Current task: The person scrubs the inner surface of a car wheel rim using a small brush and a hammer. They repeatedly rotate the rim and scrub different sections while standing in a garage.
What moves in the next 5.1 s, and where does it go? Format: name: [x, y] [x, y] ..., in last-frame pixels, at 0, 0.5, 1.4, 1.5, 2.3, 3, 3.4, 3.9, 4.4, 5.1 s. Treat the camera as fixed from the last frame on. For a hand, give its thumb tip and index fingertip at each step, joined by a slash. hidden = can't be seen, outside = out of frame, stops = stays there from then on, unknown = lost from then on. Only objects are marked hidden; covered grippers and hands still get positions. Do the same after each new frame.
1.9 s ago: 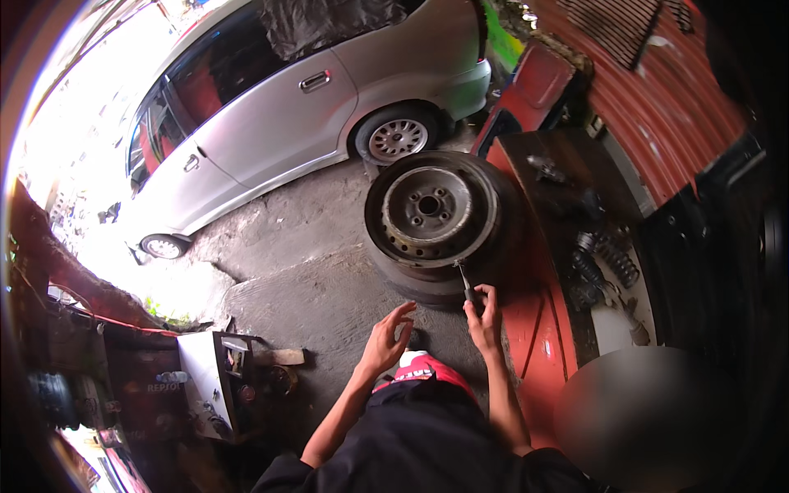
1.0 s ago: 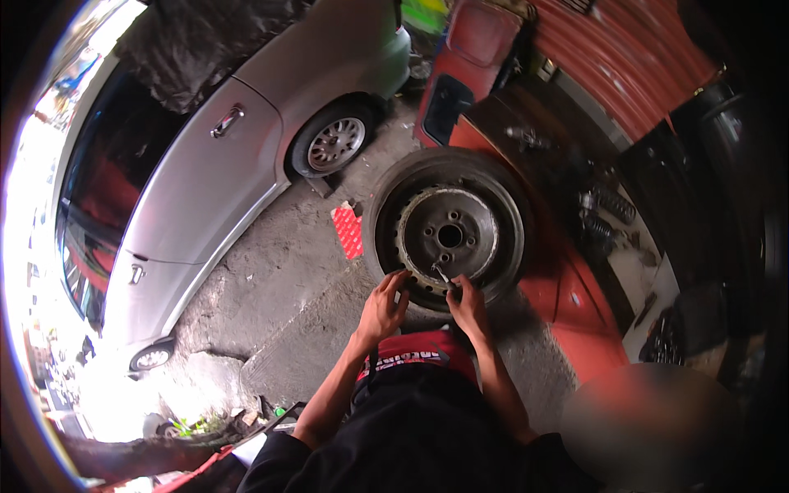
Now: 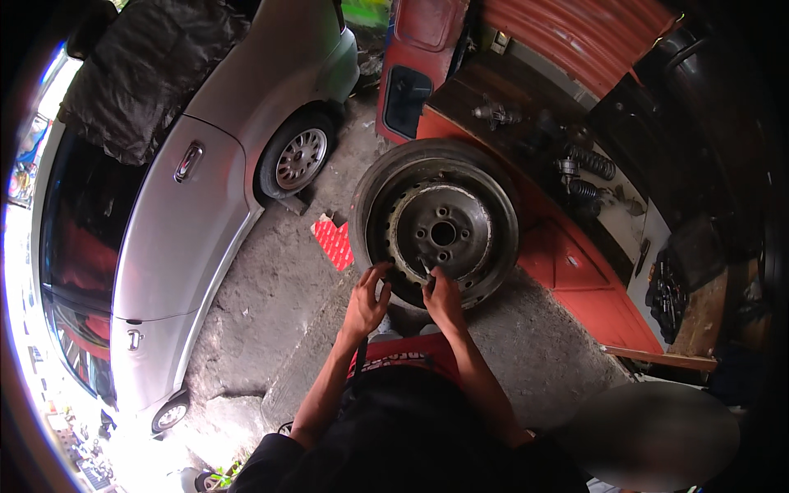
small wire brush: [427, 269] [424, 261] [418, 256] [415, 247] [415, 257] [421, 241] [420, 245] [457, 228] [454, 212] [464, 221]
left hand: [387, 286]/[389, 264] [382, 282]/[384, 260] [388, 267]/[388, 248] [389, 266]/[389, 248] [374, 245]/[380, 227] [370, 247]/[375, 230] [388, 266]/[387, 249] [403, 293]/[396, 276] [404, 284]/[398, 268] [417, 276]/[409, 259]
right hand: [428, 285]/[432, 273] [427, 275]/[430, 266] [424, 271]/[426, 261] [422, 262]/[424, 252] [415, 271]/[420, 264] [422, 251]/[427, 245] [424, 257]/[424, 245] [461, 235]/[461, 227] [457, 223]/[455, 210] [467, 230]/[467, 219]

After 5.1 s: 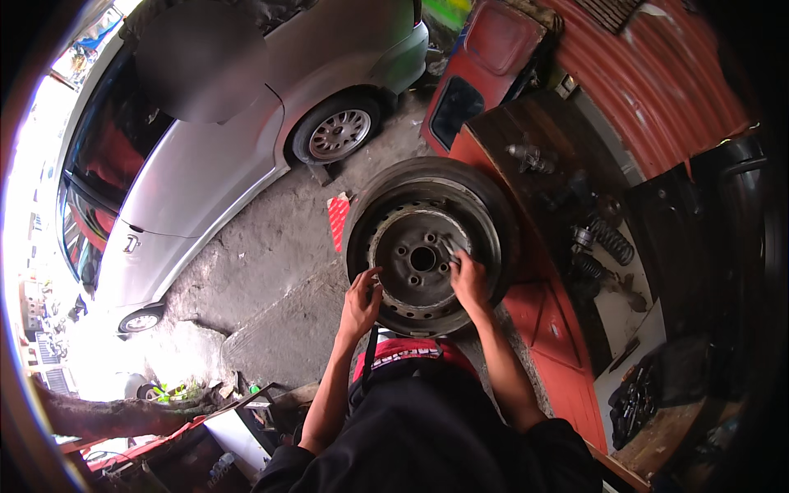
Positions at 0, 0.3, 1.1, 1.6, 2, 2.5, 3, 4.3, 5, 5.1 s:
left hand: [380, 288]/[380, 270] [378, 291]/[378, 271] [381, 289]/[381, 269] [375, 291]/[374, 269] [376, 293]/[375, 273] [384, 288]/[384, 266] [381, 292]/[380, 271] [369, 279]/[351, 263] [358, 281]/[345, 269] [361, 282]/[345, 270]
right hand: [452, 263]/[455, 252] [448, 257]/[451, 248] [451, 260]/[456, 252] [450, 254]/[454, 246] [451, 250]/[454, 242] [452, 253]/[455, 245] [442, 249]/[446, 241] [461, 261]/[464, 254] [449, 253]/[453, 244] [442, 251]/[444, 243]

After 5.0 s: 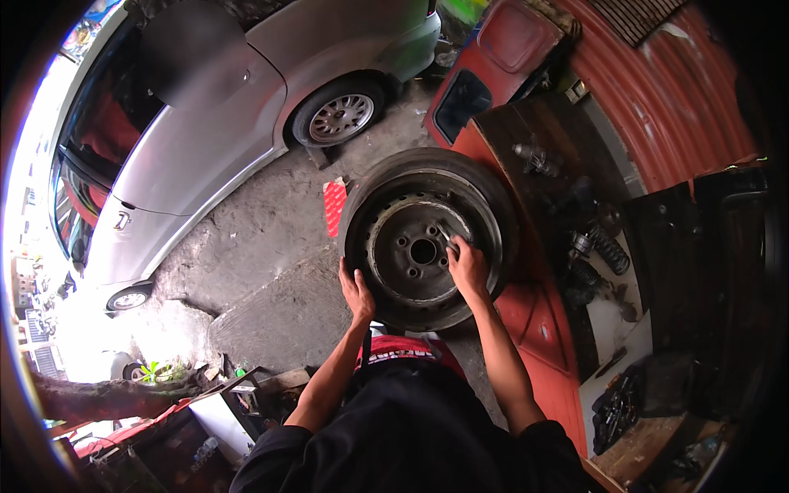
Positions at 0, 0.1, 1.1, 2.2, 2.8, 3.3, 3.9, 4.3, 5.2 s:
small wire brush: [450, 243] [443, 242] [450, 238] [446, 235] [449, 244] [458, 249] [473, 256] [459, 237] [458, 235]
left hand: [354, 270]/[340, 258] [357, 272]/[341, 259] [381, 257]/[345, 223] stops
right hand: [448, 248]/[452, 239] [441, 246]/[444, 238] [443, 243]/[449, 236] [445, 244]/[449, 238] [449, 252]/[454, 244] [454, 255]/[459, 246] [475, 263]/[477, 252] [465, 254]/[461, 241] [467, 255]/[463, 242]

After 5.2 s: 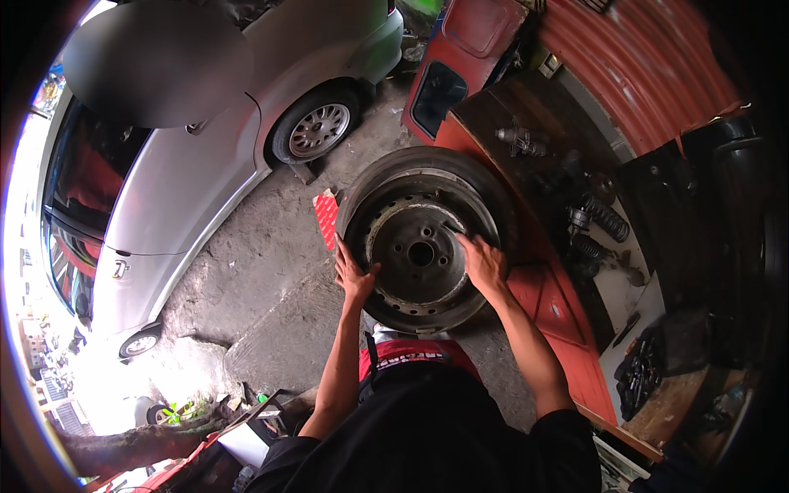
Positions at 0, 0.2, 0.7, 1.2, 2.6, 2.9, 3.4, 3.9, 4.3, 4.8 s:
small wire brush: [456, 232] [461, 237] [457, 233] [442, 229] [426, 231] [446, 234] [422, 233] [418, 236] [417, 232] [427, 226]
right hand: [468, 250]/[462, 238] [470, 252]/[464, 239] [466, 252]/[461, 239] [452, 245]/[448, 232] [434, 242]/[432, 231] [446, 244]/[446, 233] [427, 242]/[428, 233] [422, 243]/[423, 235] [426, 239]/[424, 230] [439, 231]/[436, 223]

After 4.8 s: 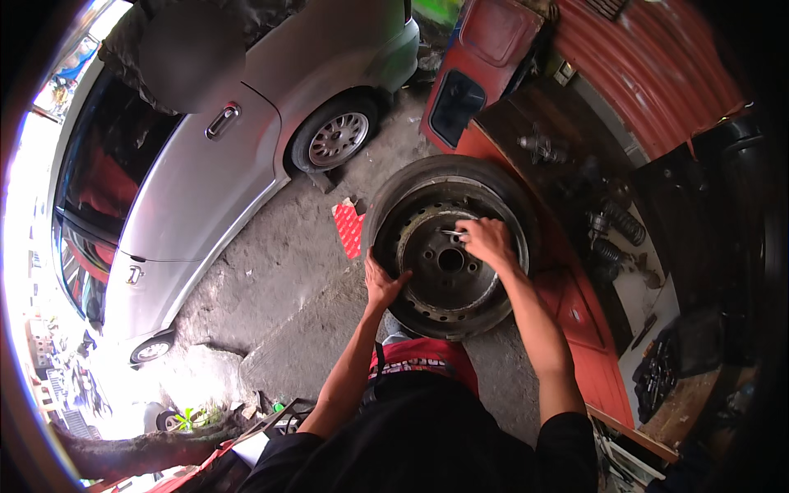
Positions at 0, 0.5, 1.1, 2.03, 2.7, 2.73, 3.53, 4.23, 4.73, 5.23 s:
small wire brush: [455, 233] [466, 230] [455, 229] [443, 233] [458, 233] [462, 232] [446, 233] [440, 238] [455, 223] [463, 250]
right hand: [466, 237]/[463, 229] [472, 236]/[467, 229] [467, 235]/[461, 228] [459, 239]/[450, 229] [467, 244]/[462, 232] [473, 241]/[468, 229] [456, 245]/[453, 231] [454, 249]/[450, 239] [460, 236]/[458, 229] [459, 267]/[462, 253]

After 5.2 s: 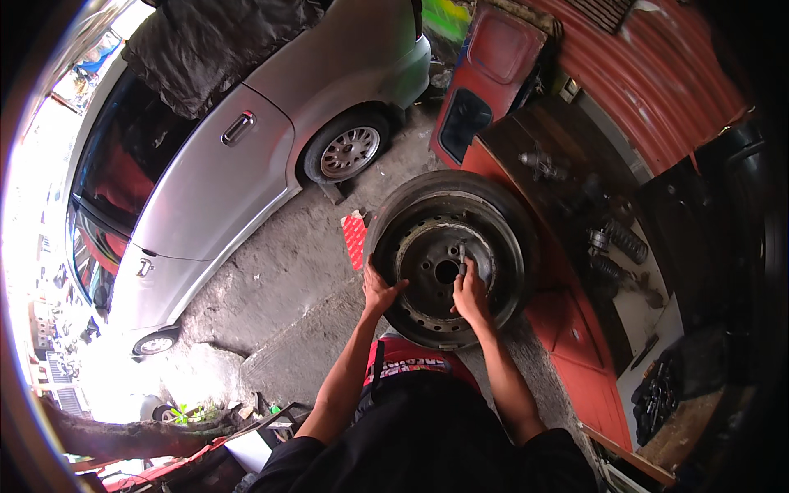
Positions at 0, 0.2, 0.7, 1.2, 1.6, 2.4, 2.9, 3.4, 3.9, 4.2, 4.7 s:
small wire brush: [462, 263] [443, 260] [451, 253] [438, 249] [436, 249] [475, 256] [467, 251] [464, 251] [517, 274] [503, 278] [499, 272]
left hand: [407, 283]/[368, 254] [409, 281]/[370, 252] [412, 285]/[373, 255] [414, 283]/[375, 254] [412, 283]/[373, 253] [411, 284]/[371, 254] [412, 285]/[373, 255] [412, 283]/[373, 252] [429, 278]/[414, 240] [455, 272]/[467, 244] [394, 252]/[384, 229]
right hand: [457, 278]/[462, 265] [439, 272]/[447, 249] [442, 266]/[454, 244] [428, 262]/[443, 240] [430, 264]/[439, 243] [474, 268]/[472, 252] [468, 259]/[466, 243] [466, 261]/[465, 249] [505, 283]/[519, 274] [494, 286]/[504, 279] [498, 285]/[501, 271]

